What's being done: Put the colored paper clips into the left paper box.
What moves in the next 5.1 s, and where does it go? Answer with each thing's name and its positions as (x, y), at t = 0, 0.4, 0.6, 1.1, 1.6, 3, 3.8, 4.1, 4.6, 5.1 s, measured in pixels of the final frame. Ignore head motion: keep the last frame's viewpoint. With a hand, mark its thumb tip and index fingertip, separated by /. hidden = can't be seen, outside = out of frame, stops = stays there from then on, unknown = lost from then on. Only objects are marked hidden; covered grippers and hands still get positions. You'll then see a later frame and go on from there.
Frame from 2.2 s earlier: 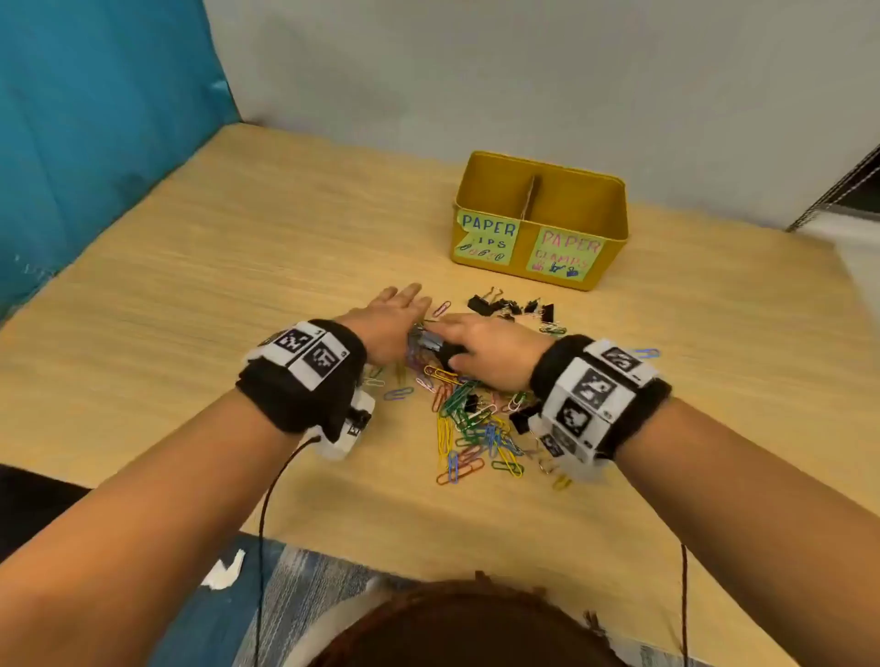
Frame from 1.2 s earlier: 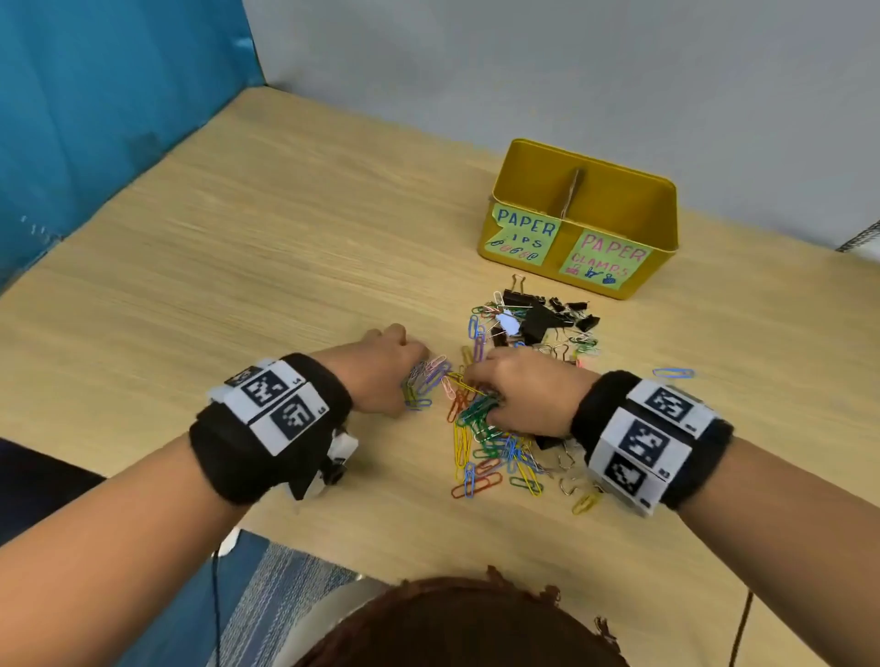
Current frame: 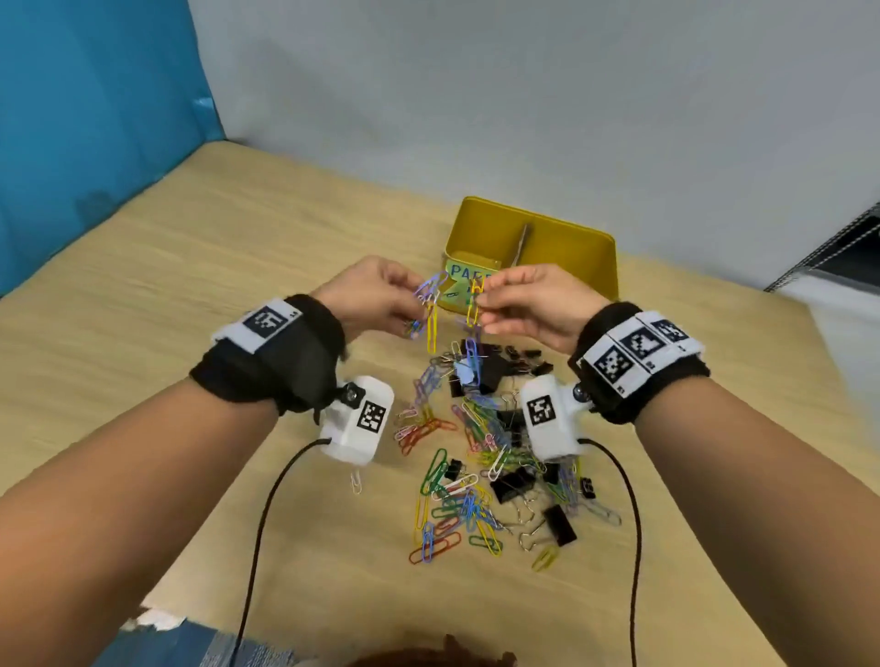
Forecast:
bunch of colored paper clips: (451, 303) (497, 217) hidden hidden hidden hidden hidden hidden hidden hidden
left hand: (416, 321)/(427, 308) (498, 213)/(492, 221) (448, 259)/(452, 266) (356, 400)/(387, 387) (388, 388)/(416, 356) (444, 398)/(442, 361) (442, 389)/(472, 345) (398, 414)/(423, 413) (385, 474)/(406, 419) (408, 433)/(412, 422)
right hand: (479, 304)/(483, 292) (502, 209)/(498, 212) (496, 249)/(482, 245) (461, 348)/(448, 355) (470, 377)/(449, 380) (517, 335)/(511, 323) (494, 361)/(477, 359) (489, 378)/(454, 370) (458, 453)/(448, 405) (444, 427)/(438, 420)

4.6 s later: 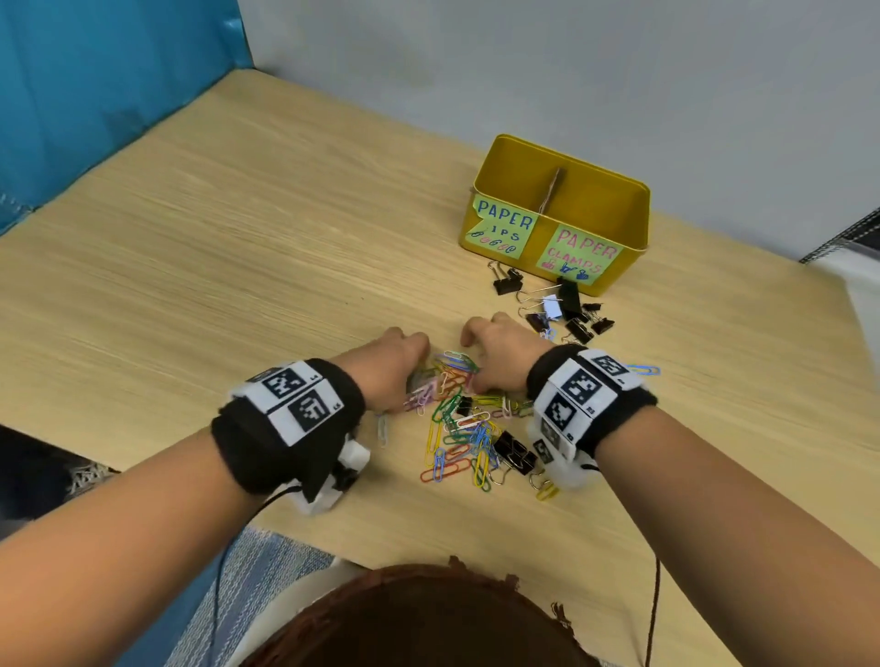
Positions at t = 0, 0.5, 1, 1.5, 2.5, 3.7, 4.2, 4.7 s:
bunch of colored paper clips: (447, 374) (448, 369) (534, 203) (512, 192) hidden hidden hidden hidden
bunch of colored paper clips: hidden hidden (447, 382) (447, 382) (441, 373) (510, 183) hidden hidden
bunch of colored paper clips: hidden hidden hidden hidden hidden (458, 368) (457, 396) (449, 388)
left hand: (400, 402)/(423, 355) (425, 366)/(430, 357) (490, 209)/(494, 201) (491, 204)/(493, 190) (422, 396)/(428, 365) (502, 177)/(500, 167) (418, 399)/(434, 381) (435, 417)/(443, 358)
right hand: (472, 389)/(465, 345) (461, 364)/(454, 357) (539, 166)/(547, 147) (550, 170)/(528, 169) (440, 392)/(440, 353) (530, 157)/(518, 151) (491, 373)/(466, 370) (463, 405)/(456, 357)

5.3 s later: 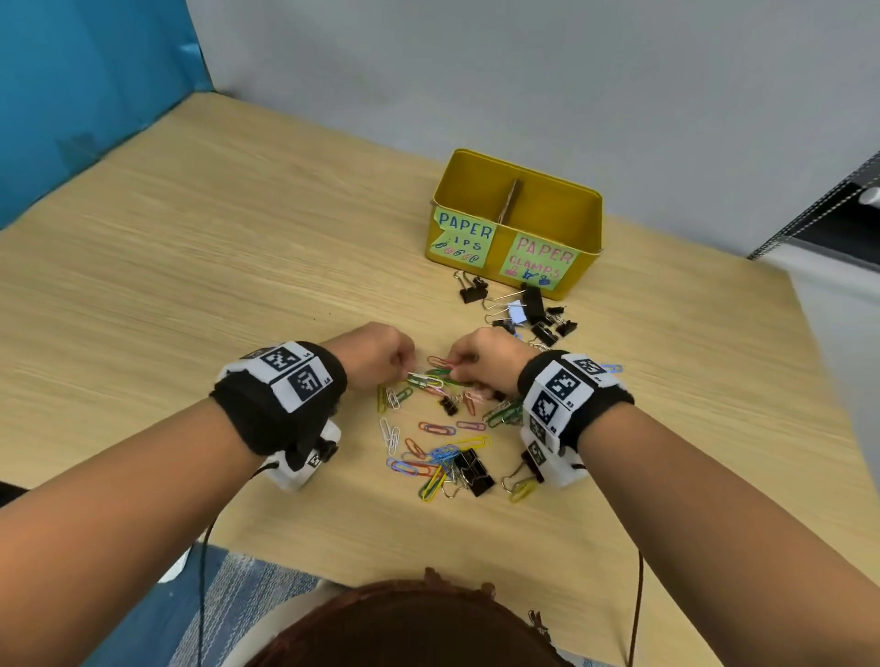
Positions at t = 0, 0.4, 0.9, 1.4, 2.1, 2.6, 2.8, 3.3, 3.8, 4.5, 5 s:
bunch of colored paper clips: (430, 374) (468, 203) hidden hidden hidden hidden hidden hidden hidden hidden hidden
small black binder clip: hidden hidden hidden (499, 433) (474, 401) (466, 360) hidden hidden hidden (441, 313) (445, 322)
left hand: (401, 370)/(410, 374) (438, 220)/(444, 221) (446, 298)/(458, 293) (436, 414)/(448, 385) (447, 401)/(459, 375) (446, 422)/(448, 402) (472, 394)/(481, 365) (466, 335)/(506, 305) (439, 340)/(478, 310) (399, 332)/(438, 310) (464, 319)/(502, 283)
right hand: (452, 370)/(449, 370) (493, 192)/(491, 191) (504, 309)/(498, 313) (484, 365)/(475, 362) (490, 381)/(493, 380) (500, 321)/(494, 323) (510, 377)/(501, 380) (513, 365)/(507, 360) (510, 367)/(485, 320) (511, 340)/(486, 322) (513, 365)/(489, 357)

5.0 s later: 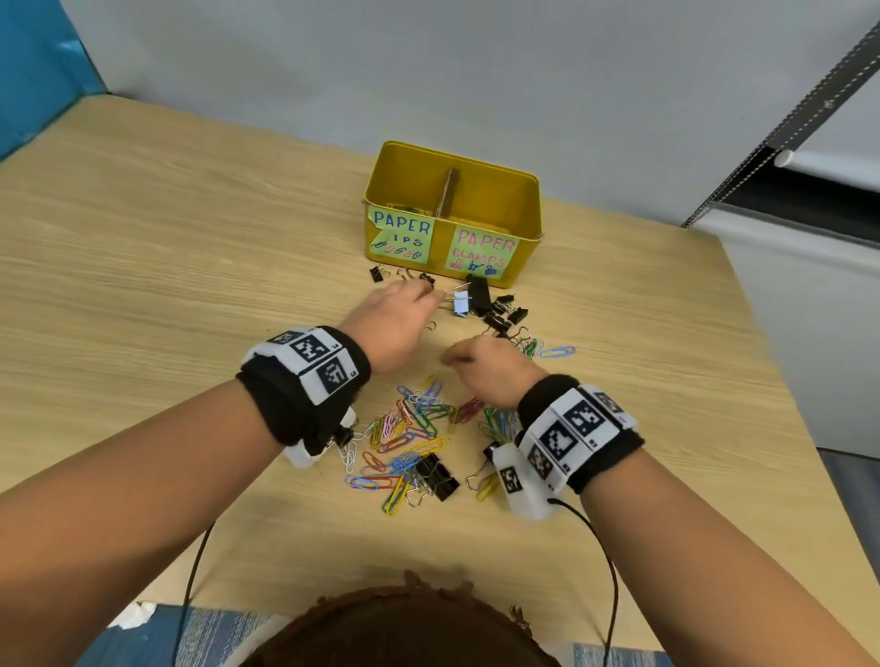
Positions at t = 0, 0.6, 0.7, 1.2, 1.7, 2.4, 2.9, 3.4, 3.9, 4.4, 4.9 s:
bunch of colored paper clips: hidden hidden hidden hidden hidden (451, 409) (451, 409) (451, 409) (451, 409) (444, 418) (416, 428)
large black binder clip: (436, 476) (436, 476) (436, 476) (436, 476) (436, 476) (438, 500) (478, 546) (494, 548) stops
medium black binder clip: (498, 458) (498, 458) (498, 458) (498, 458) (498, 458) (501, 465) (564, 459) hidden hidden hidden hidden
tiny black binder clip: hidden hidden (520, 429) (520, 429) (520, 429) (520, 429) (520, 429) (518, 402) (517, 385) (542, 374) (542, 374)
left hand: (411, 322)/(446, 279) (480, 363)/(515, 305) (474, 378)/(501, 329) (463, 327)/(494, 302) (445, 330)/(477, 291) (441, 503)/(456, 467) (487, 556)/(477, 520) (474, 444)/(501, 411) (402, 459)/(433, 417) (423, 502)/(406, 469) (383, 472)/(375, 388)
right hand: (467, 363)/(443, 356) (537, 334)/(515, 319) (539, 346)/(525, 327) (504, 384)/(517, 375) (484, 372)/(471, 359) (495, 451)/(508, 406) (562, 451)/(581, 434) (503, 464)/(508, 461) (529, 369)/(517, 372) (481, 420)/(470, 422) (457, 425)/(455, 404)

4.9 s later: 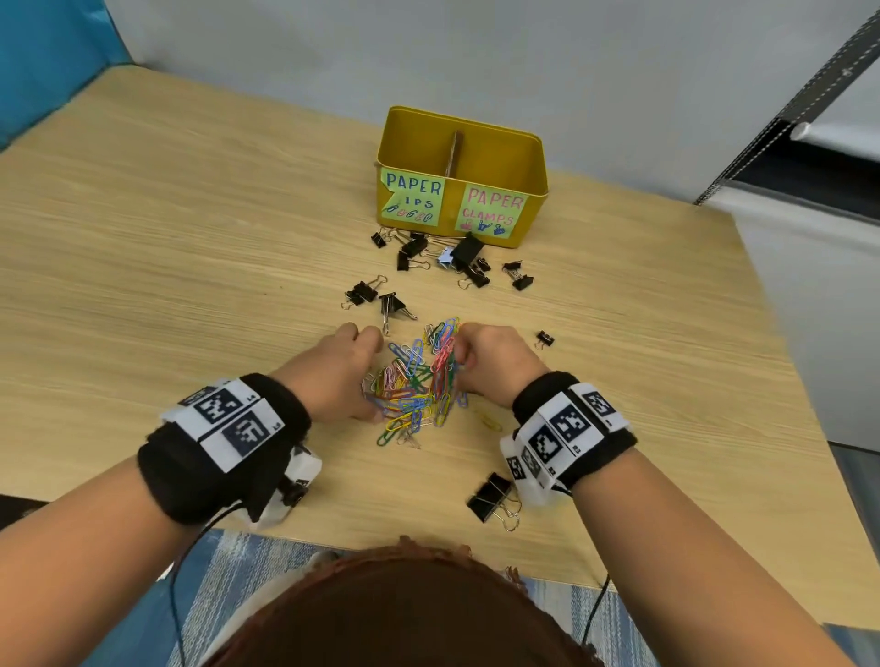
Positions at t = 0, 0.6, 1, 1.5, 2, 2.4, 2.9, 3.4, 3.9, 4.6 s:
bunch of colored paper clips: (418, 377) (437, 351) (438, 208) hidden hidden hidden hidden hidden hidden hidden
bunch of colored paper clips: hidden hidden (414, 399) (414, 399) (411, 393) (418, 398) (427, 376) (444, 248) (433, 129) hidden
left hand: (387, 420)/(381, 344) (406, 343)/(423, 341) (406, 222)/(413, 206) (425, 144)/(423, 139) (378, 372)/(396, 346) (372, 431)/(397, 361) (406, 391)/(408, 369) (416, 244)/(423, 233) (431, 109)/(426, 112) (319, 261)/(324, 225)
right hand: (459, 381)/(457, 360) (459, 342)/(450, 332) (479, 219)/(470, 210) (429, 131)/(425, 113) (443, 355)/(430, 350) (440, 428)/(462, 360) (432, 383)/(435, 365) (459, 246)/(462, 235) (430, 113)/(426, 129) (416, 368)/(426, 357)

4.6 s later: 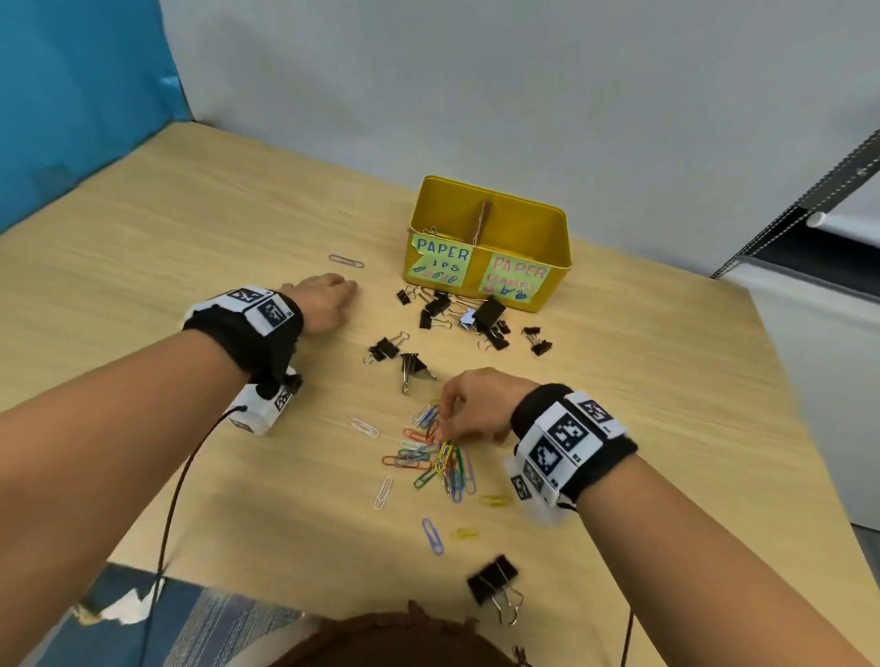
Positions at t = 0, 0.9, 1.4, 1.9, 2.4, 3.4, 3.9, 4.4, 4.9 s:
bunch of colored paper clips: (436, 457) (435, 467) (434, 465) (429, 466) (448, 461) (449, 428) (495, 226) (451, 227) hidden
pale purple paper clip: (346, 260) (344, 262) (344, 311) hidden hidden hidden hidden hidden hidden
left hand: (345, 314)/(352, 279) (345, 307)/(346, 274) (364, 346)/(362, 312) (388, 487)/(398, 430) (440, 556)/(424, 467) (428, 439)/(432, 433) (456, 244)/(454, 233) (448, 211)/(446, 182) (396, 494)/(421, 427)
right hand: (433, 432)/(442, 419) (402, 436)/(430, 425) (412, 420)/(436, 426) (462, 475)/(457, 477) (481, 511)/(476, 516) (451, 445)/(456, 430) (487, 236)/(499, 230) (479, 207)/(471, 193) (457, 460)/(464, 420)

